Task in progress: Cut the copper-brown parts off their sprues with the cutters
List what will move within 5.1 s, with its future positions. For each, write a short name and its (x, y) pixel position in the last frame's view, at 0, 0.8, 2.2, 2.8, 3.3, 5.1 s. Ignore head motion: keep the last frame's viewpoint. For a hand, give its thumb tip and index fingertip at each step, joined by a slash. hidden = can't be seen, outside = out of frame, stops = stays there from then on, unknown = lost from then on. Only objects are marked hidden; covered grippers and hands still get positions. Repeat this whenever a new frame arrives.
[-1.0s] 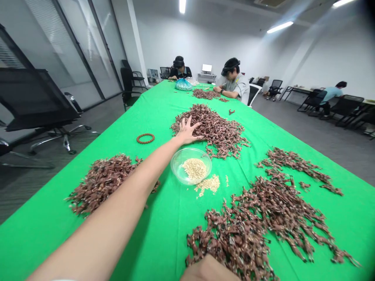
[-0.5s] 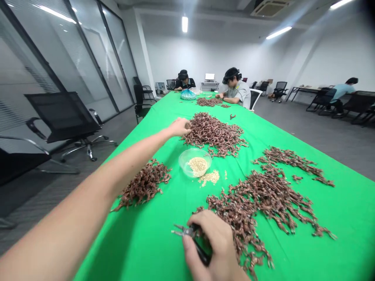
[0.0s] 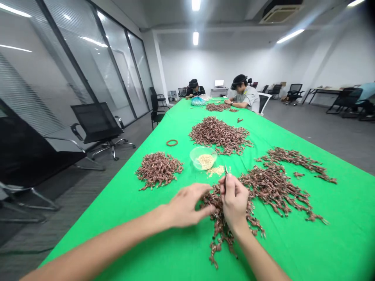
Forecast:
black-handled cutters: (226, 176) (220, 180) (181, 211) (169, 210) (167, 205) (171, 209)
heap of copper-brown parts: (273, 187) (273, 187) (273, 187) (273, 187) (273, 187) (266, 195)
left hand: (214, 210)/(214, 189) (186, 225)/(187, 224) (176, 215)/(187, 212) (172, 207)/(181, 209) (168, 198)/(172, 207) (173, 203)/(178, 210)
right hand: (228, 178)/(220, 185) (219, 183)/(218, 187) (176, 219)/(183, 195) (185, 222)/(192, 188) (274, 161)/(282, 156) (284, 193)/(284, 186)

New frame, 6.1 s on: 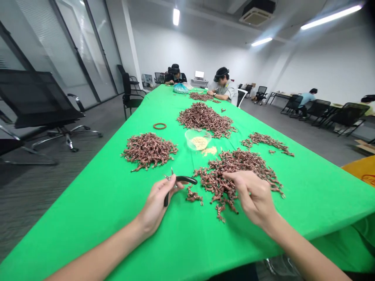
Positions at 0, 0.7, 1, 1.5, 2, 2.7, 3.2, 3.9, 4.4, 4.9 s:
black-handled cutters: (174, 183) (175, 176) (179, 178) (209, 155) (207, 163) (198, 183) (197, 188) (199, 191) stops
copper-brown plastic part: hidden hidden hidden (191, 194) (191, 194) (185, 188) (180, 191) (182, 194) stops
left hand: (177, 176)/(182, 186) (178, 177)/(183, 177) (182, 181)/(183, 173) (191, 204)/(195, 191) (191, 205)/(193, 207) (183, 188)/(180, 186) (183, 192)/(182, 189) (182, 193)/(180, 194) (183, 193)/(181, 194) (184, 201)/(174, 202)
right hand: (236, 182)/(223, 176) (169, 198)/(180, 157) (175, 190)/(182, 160) (213, 150)/(209, 168) (214, 162)/(206, 175) (202, 181)/(198, 185) (200, 187)/(198, 186) (202, 188)/(198, 189) stops

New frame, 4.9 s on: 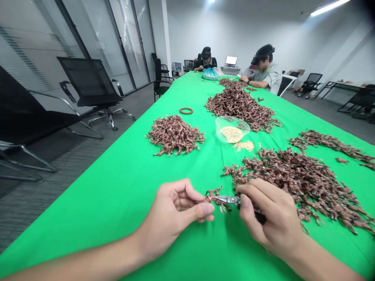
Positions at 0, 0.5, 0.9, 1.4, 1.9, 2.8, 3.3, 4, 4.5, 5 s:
black-handled cutters: (238, 201) (235, 204) (238, 200) (241, 196) (237, 202) (234, 201) (233, 202) (231, 207) (234, 206) (231, 216)
copper-brown plastic part: (210, 197) (209, 201) (206, 199) (206, 189) (211, 195) (209, 207) (208, 213) (206, 214) (209, 216) (210, 219)
left hand: (217, 210)/(200, 205) (215, 210)/(199, 215) (213, 208)/(194, 213) (205, 190)/(207, 184) (211, 198)/(216, 198) (208, 189)/(220, 212) (214, 201)/(219, 208) (211, 199)/(223, 205) (215, 203)/(217, 200) (221, 227)/(199, 209)
right hand: (241, 198)/(236, 196) (239, 205)/(236, 198) (243, 199)/(238, 194) (247, 193)/(238, 194) (241, 202)/(236, 194) (237, 199)/(235, 207) (237, 198)/(233, 207) (234, 202)/(232, 209) (238, 204)/(234, 205) (236, 215)/(231, 208)

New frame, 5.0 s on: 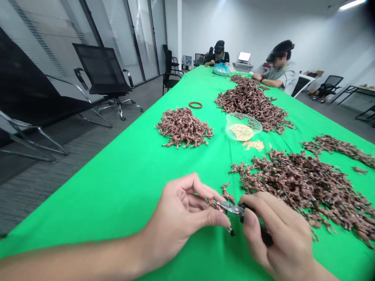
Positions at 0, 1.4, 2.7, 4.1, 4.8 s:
black-handled cutters: (240, 212) (255, 186) (254, 187) (245, 205) (246, 205)
copper-brown plastic part: (219, 212) (195, 159) hidden hidden hidden
left hand: (231, 221)/(208, 202) (206, 167)/(198, 156) (232, 203)/(228, 190) (234, 220)/(224, 196) (231, 217)/(227, 197)
right hand: (246, 212)/(241, 204) (261, 184)/(252, 188) (261, 185)/(255, 188) (247, 209)/(247, 196) (248, 205)/(246, 201)

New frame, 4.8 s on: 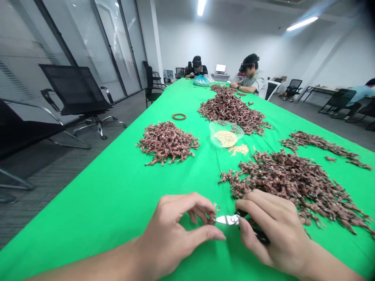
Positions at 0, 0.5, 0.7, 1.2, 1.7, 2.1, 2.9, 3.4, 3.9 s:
black-handled cutters: (238, 220) (233, 219) (235, 214) (236, 214) (235, 216) (237, 216) (235, 216) (233, 216) (236, 211)
copper-brown plastic part: (212, 217) (212, 214) (212, 212) (213, 211) (212, 213) (212, 215) (210, 213) (208, 212) (210, 199)
left hand: (225, 238)/(218, 216) (223, 232)/(215, 219) (216, 222)/(219, 214) (218, 223)/(218, 212) (226, 234)/(217, 212) (228, 237)/(216, 213) (225, 232)/(214, 211) (219, 226)/(215, 213) (214, 200)/(209, 192)
right hand: (240, 219)/(238, 215) (237, 211)/(241, 229) (238, 207)/(238, 220) (241, 211)/(234, 212) (241, 214)/(233, 210) (240, 213)/(234, 209) (237, 212)/(240, 225) (234, 209)/(250, 230) (238, 203)/(252, 225)

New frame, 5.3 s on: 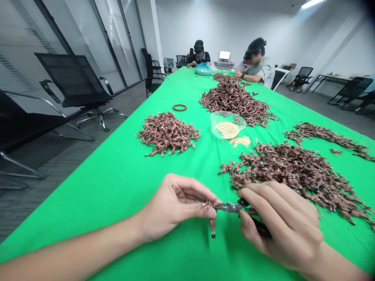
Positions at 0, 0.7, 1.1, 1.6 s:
copper-brown plastic part: (211, 216) (208, 222) stops
right hand: (241, 212)/(240, 197) (241, 216)/(240, 203) (240, 217)/(239, 204) (243, 218)/(242, 205)

